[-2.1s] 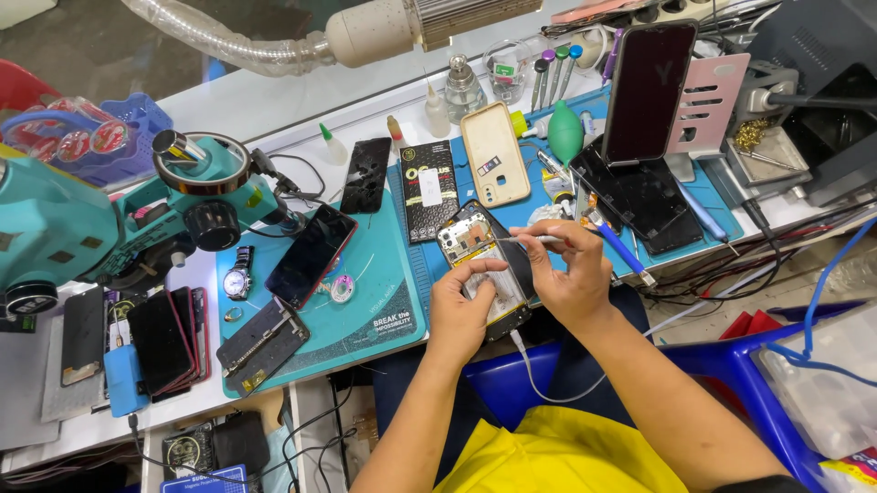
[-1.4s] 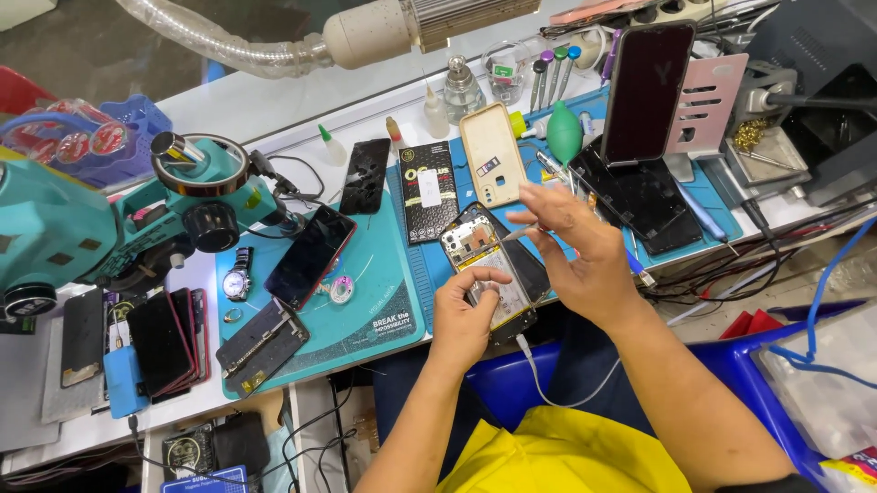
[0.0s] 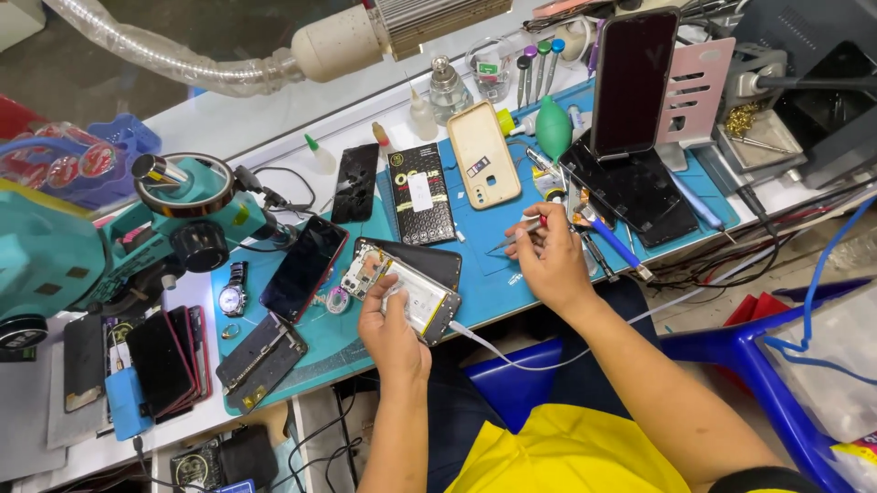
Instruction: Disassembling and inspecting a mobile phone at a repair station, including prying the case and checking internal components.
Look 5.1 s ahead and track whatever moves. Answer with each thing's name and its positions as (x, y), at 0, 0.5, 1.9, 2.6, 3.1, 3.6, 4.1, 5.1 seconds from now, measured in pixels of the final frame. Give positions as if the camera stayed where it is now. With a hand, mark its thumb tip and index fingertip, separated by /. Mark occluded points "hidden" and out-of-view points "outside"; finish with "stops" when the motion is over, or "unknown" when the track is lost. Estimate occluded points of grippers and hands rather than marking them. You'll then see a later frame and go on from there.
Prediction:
opened smartphone: (401, 289) (443, 281) (475, 270) (488, 265) (480, 268) (472, 264) (465, 267) (476, 270)
black phone back cover: (425, 264) (471, 262) (483, 238) stops
silver screwdriver with red cap: (521, 233) (545, 220) (548, 241) (520, 257) (484, 270) (487, 237) (510, 231) (544, 223)
white charging cable: (528, 367) (552, 382) (552, 401) stops
left hand: (409, 295)/(399, 279) (449, 280)/(443, 262) (505, 273)/(500, 257) (505, 287)/(421, 232) (507, 296)/(424, 232) (490, 280)/(418, 230) (494, 281)/(424, 229) (486, 274)/(411, 230)
right hand: (522, 233)/(529, 217) (551, 215)/(564, 196) (537, 244)/(571, 195) (505, 258)/(530, 224) (484, 273)/(479, 243) (466, 253)/(460, 237) (456, 248)/(442, 231) (544, 229)/(548, 185)

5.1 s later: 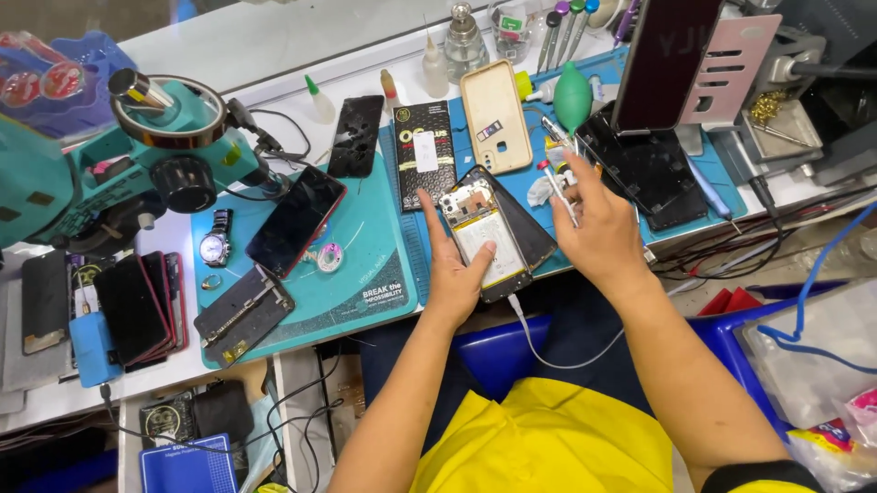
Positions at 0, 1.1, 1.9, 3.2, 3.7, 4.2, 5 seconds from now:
opened smartphone: (482, 238) (483, 233) (468, 228) (460, 220) (455, 221) (494, 224) (505, 230)
black phone back cover: (521, 223) (521, 210) (495, 210) (460, 220) (456, 221) (494, 224) (505, 230)
silver screwdriver with red cap: (560, 194) hidden hidden (558, 245) stops
white charging cable: (562, 367) (562, 367) (562, 367) (663, 311) (654, 306) (670, 306) (664, 308)
left hand: (491, 244)/(416, 190) (491, 233)/(421, 188) (491, 245)/(441, 194) (461, 232)/(416, 188) (447, 234)/(407, 190) (510, 251)/(445, 188) (510, 245)/(492, 204)
right hand: (556, 201)/(568, 154) (549, 215)/(519, 201) (513, 251)/(511, 201) (516, 280)/(547, 219) (532, 268)/(523, 264) (518, 282)/(517, 227) (520, 291)/(521, 236)

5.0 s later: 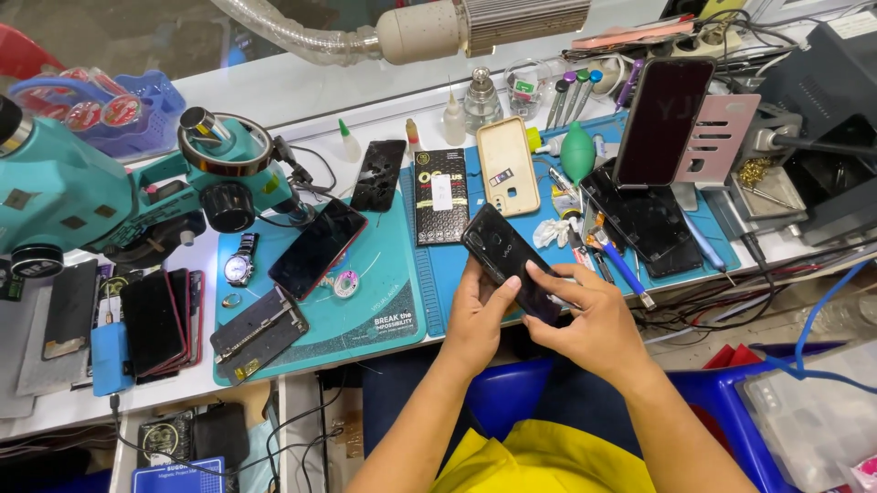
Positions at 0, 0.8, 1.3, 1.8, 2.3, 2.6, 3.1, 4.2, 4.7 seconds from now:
opened smartphone: (514, 264) (496, 264) (501, 289) (498, 289) (512, 338) (465, 295) (460, 283) (495, 290) (469, 270)
black phone back cover: (514, 264) (496, 264) (503, 298) (498, 299) (512, 338) (465, 295) hidden hidden hidden
white charging cable: (658, 340) (662, 325) (648, 321) (644, 323) (662, 351) (636, 336) (633, 338) (646, 333) (624, 335)
left hand: (518, 278)/(503, 240) (481, 267)/(484, 262) (489, 302)/(501, 293) (468, 284)/(504, 279) (499, 312)/(537, 305) (404, 291)/(481, 282) (436, 273)/(447, 268) (501, 295)/(483, 260) (449, 262)/(451, 257)
right hand: (525, 322)/(528, 271) (554, 280)/(546, 270) (528, 275)/(516, 273) (518, 281)/(504, 275) (503, 280)/(509, 233) (504, 336)/(507, 287) (502, 311)/(507, 300) (511, 303)/(516, 269) (491, 309)/(499, 309)

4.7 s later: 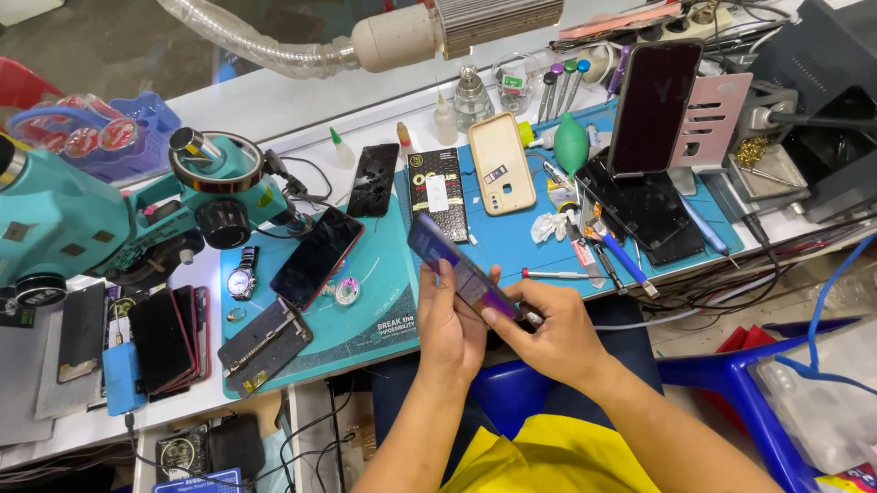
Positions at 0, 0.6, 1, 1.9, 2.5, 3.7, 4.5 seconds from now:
opened smartphone: (463, 271) (475, 274) (491, 282) (507, 301) (521, 281) (459, 254) (453, 276)
white charging cable: (623, 326) (644, 315) (650, 316) (679, 314) hidden (648, 329) (656, 333)
left hand: (443, 264)/(445, 258) (478, 281)/(463, 271) (501, 286)/(481, 266) (542, 330)/(503, 265) (539, 310)/(498, 271) (463, 258)/(466, 242) (454, 287)/(458, 234)
right hand: (487, 309)/(495, 309) (489, 283)/(500, 271) (493, 273)/(508, 266) (514, 294)/(531, 275) (545, 253)/(564, 270) (491, 295)/(503, 295) (496, 322)/(487, 304)

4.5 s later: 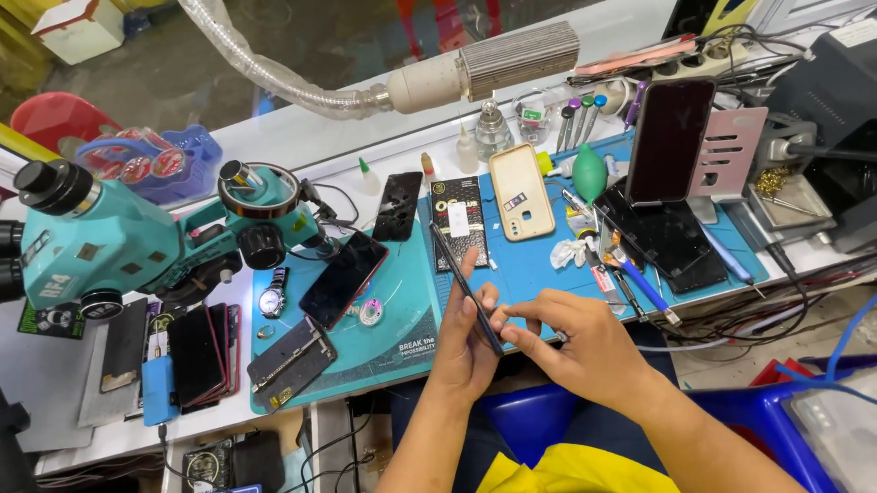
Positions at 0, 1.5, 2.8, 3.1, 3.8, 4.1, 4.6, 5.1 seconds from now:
opened smartphone: (467, 290) (428, 294) (492, 281) (486, 278) (488, 270) stops
white charging cable: (665, 348) (566, 392) stops
SIM card tray: (515, 201) hidden (520, 287) (516, 286) (520, 280) stops
left hand: (468, 301)/(473, 251) (432, 307)/(432, 256) (516, 293)/(513, 293) (509, 287)/(507, 289) (513, 283)/(510, 286) (516, 281)/(512, 286) stops
right hand: (508, 334)/(500, 317) (514, 204)/(515, 199) (523, 298)/(518, 287) (521, 295)/(517, 281) (526, 292)/(525, 278) stops

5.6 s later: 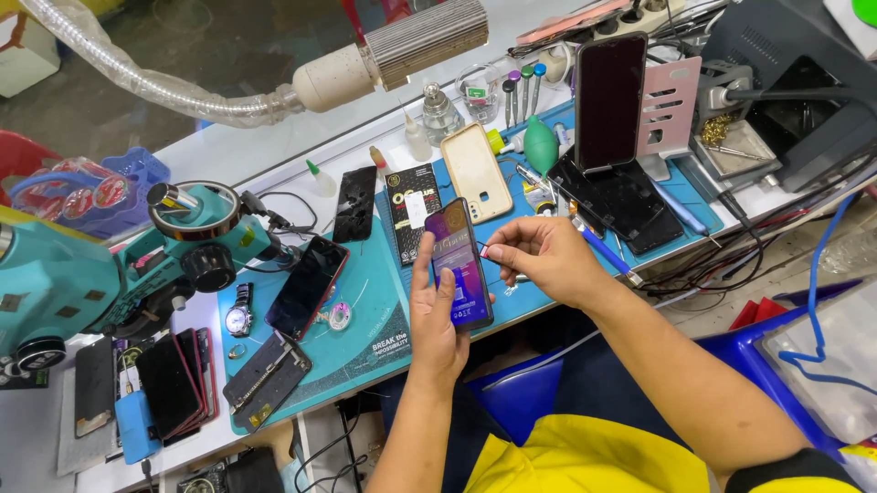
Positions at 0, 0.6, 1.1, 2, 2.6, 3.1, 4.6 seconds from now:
opened smartphone: (458, 264) (457, 271) (427, 298) (436, 293) (420, 278) (414, 284) (403, 272)
SIM card tray: (484, 249) (499, 237) (473, 279) (489, 295) (498, 304) (488, 288) hidden
left hand: (448, 269)/(426, 239) (464, 290)/(428, 242) (408, 306)/(415, 300) (410, 309)/(422, 294) (417, 270)/(408, 266) (384, 261)/(382, 251) (405, 260)/(367, 242)
right hand: (490, 255)/(487, 250) (511, 237)/(507, 234) (485, 268)/(485, 279) (489, 274)/(479, 285) (503, 303)/(506, 304) (490, 290)/(483, 287) (446, 286)/(450, 246)

